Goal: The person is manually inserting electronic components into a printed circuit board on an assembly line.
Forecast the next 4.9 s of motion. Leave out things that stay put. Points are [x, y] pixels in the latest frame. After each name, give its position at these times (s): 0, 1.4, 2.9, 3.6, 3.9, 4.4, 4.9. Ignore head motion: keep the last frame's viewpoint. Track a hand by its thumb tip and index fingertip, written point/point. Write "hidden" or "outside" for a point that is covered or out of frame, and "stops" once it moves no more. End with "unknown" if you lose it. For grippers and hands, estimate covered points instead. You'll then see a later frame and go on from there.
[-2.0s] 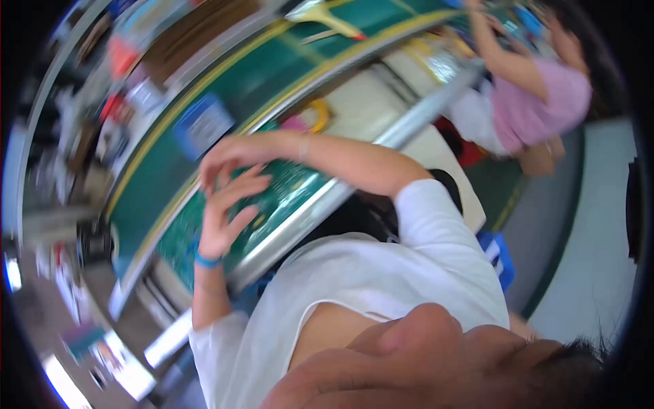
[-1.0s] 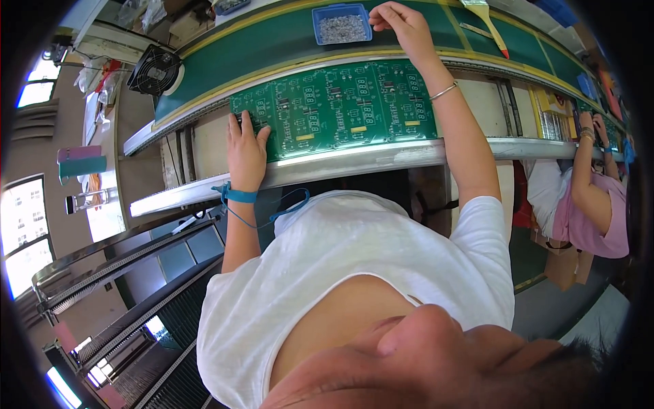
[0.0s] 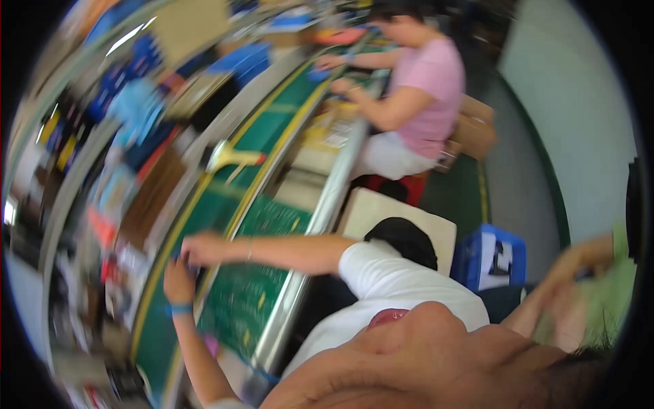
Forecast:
left hand: [190, 270]/[182, 256] [179, 272]/[179, 268] [212, 294]/[208, 298] [210, 298]/[207, 303] [213, 293]/[210, 297] [183, 276]/[180, 277] [185, 271]/[183, 270]
right hand: [188, 263]/[186, 258] [192, 263]/[187, 260] [189, 269]/[190, 268] [176, 274]/[176, 270] [209, 251]/[206, 250] [221, 255]/[218, 253] [227, 259]/[224, 259]

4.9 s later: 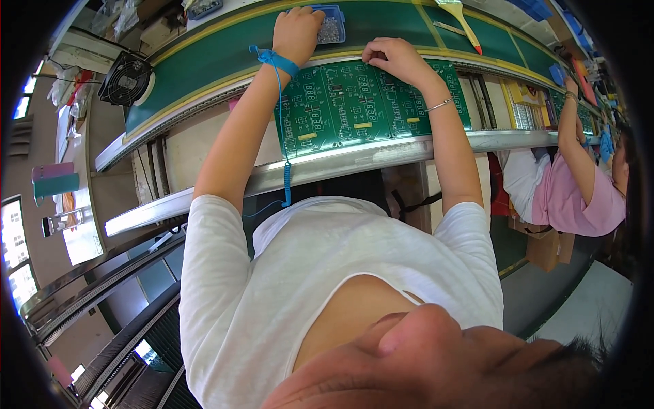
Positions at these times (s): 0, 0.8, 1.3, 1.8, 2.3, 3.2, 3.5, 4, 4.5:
left hand: [318, 26]/[317, 24] [318, 36]/[319, 34] [292, 65]/[296, 68] [299, 73]/[293, 72] [298, 77]/[290, 79] [300, 80]/[291, 82] [299, 82]/[293, 82] [287, 69]/[289, 64] [288, 69]/[290, 66]
right hand: [370, 61]/[368, 58] [371, 62]/[369, 60] [367, 62]/[365, 56] [324, 33]/[323, 31] [332, 21]/[336, 16] [355, 50]/[356, 46] [352, 60]/[352, 56] [350, 68]/[351, 64] [349, 69]/[353, 66]

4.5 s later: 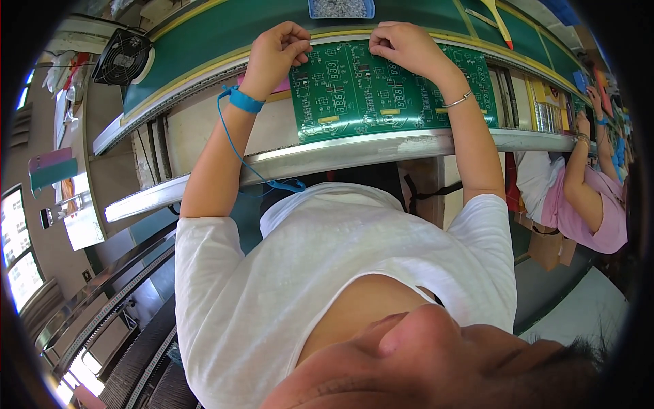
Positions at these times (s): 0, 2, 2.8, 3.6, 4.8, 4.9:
green circuit board panel: [350, 90] [350, 90] [350, 90] [350, 90] [403, 70] [415, 70]
left hand: [306, 44]/[308, 40] [309, 58]/[311, 54] [311, 50]/[313, 42] [305, 44]/[308, 40] [330, 37]/[318, 21] [332, 38]/[320, 22]
right hand: [374, 48]/[379, 45] [392, 27]/[388, 23] [385, 47]/[386, 44] [383, 52]/[385, 51] [349, 136]/[331, 114] [364, 130]/[349, 109]

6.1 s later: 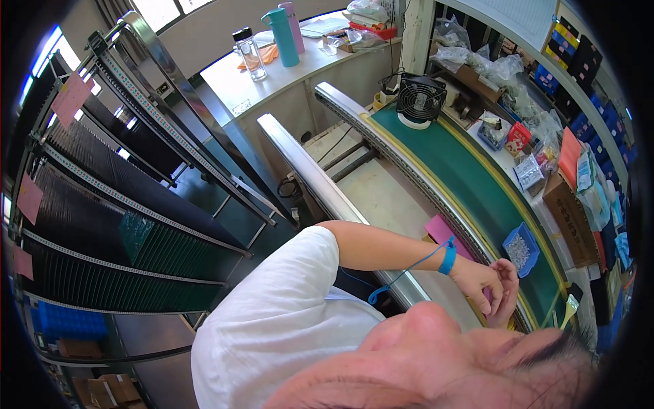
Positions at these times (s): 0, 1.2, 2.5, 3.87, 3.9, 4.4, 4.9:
left hand: [484, 316]/[487, 316] [483, 316]/[485, 316] [487, 287]/[511, 259] [497, 275]/[527, 245] [498, 274]/[527, 246] [501, 278]/[528, 261] [492, 269]/[491, 266]
right hand: [518, 281]/[499, 262] [517, 272]/[498, 264] [505, 284]/[518, 250] [486, 296]/[493, 261] [486, 296]/[492, 262] [483, 296]/[490, 264] [486, 277]/[503, 251]

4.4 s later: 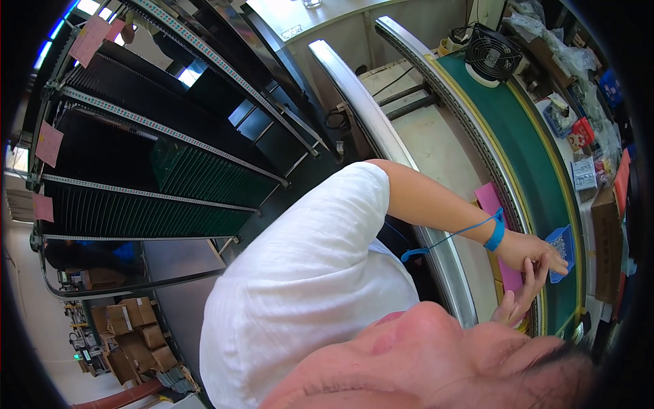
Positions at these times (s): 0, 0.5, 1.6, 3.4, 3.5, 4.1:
left hand: [535, 278]/[565, 272] [529, 264]/[529, 259] [517, 264]/[518, 261] [469, 176]/[488, 176] [448, 162]/[469, 160] [194, 150]/[191, 144]
right hand: [515, 291]/[531, 258] [523, 272]/[546, 250] [515, 272]/[538, 247] [526, 252]/[538, 238] [524, 249]/[536, 234] [520, 247]/[525, 236]

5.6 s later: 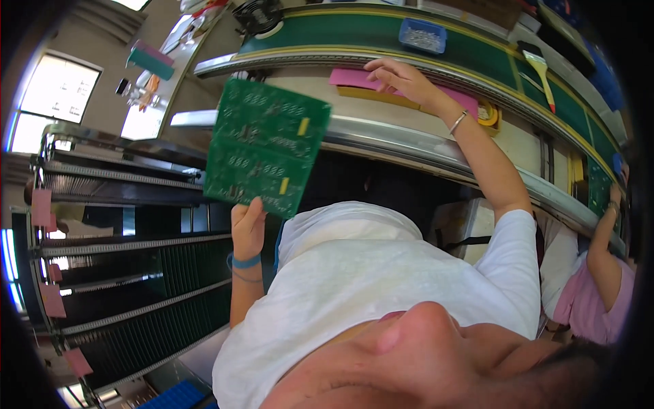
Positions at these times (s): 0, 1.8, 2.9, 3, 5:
green circuit board panel: [266, 147] [425, 99] stops
left hand: [253, 200]/[265, 201] [387, 38]/[388, 26] [411, 19]/[418, 20] [409, 20]/[417, 22] [416, 59]/[418, 61]
right hand: [377, 73]/[366, 70] [430, 40]/[426, 34] [434, 25]/[438, 29] [435, 26]/[439, 30] [465, 82]/[469, 82]

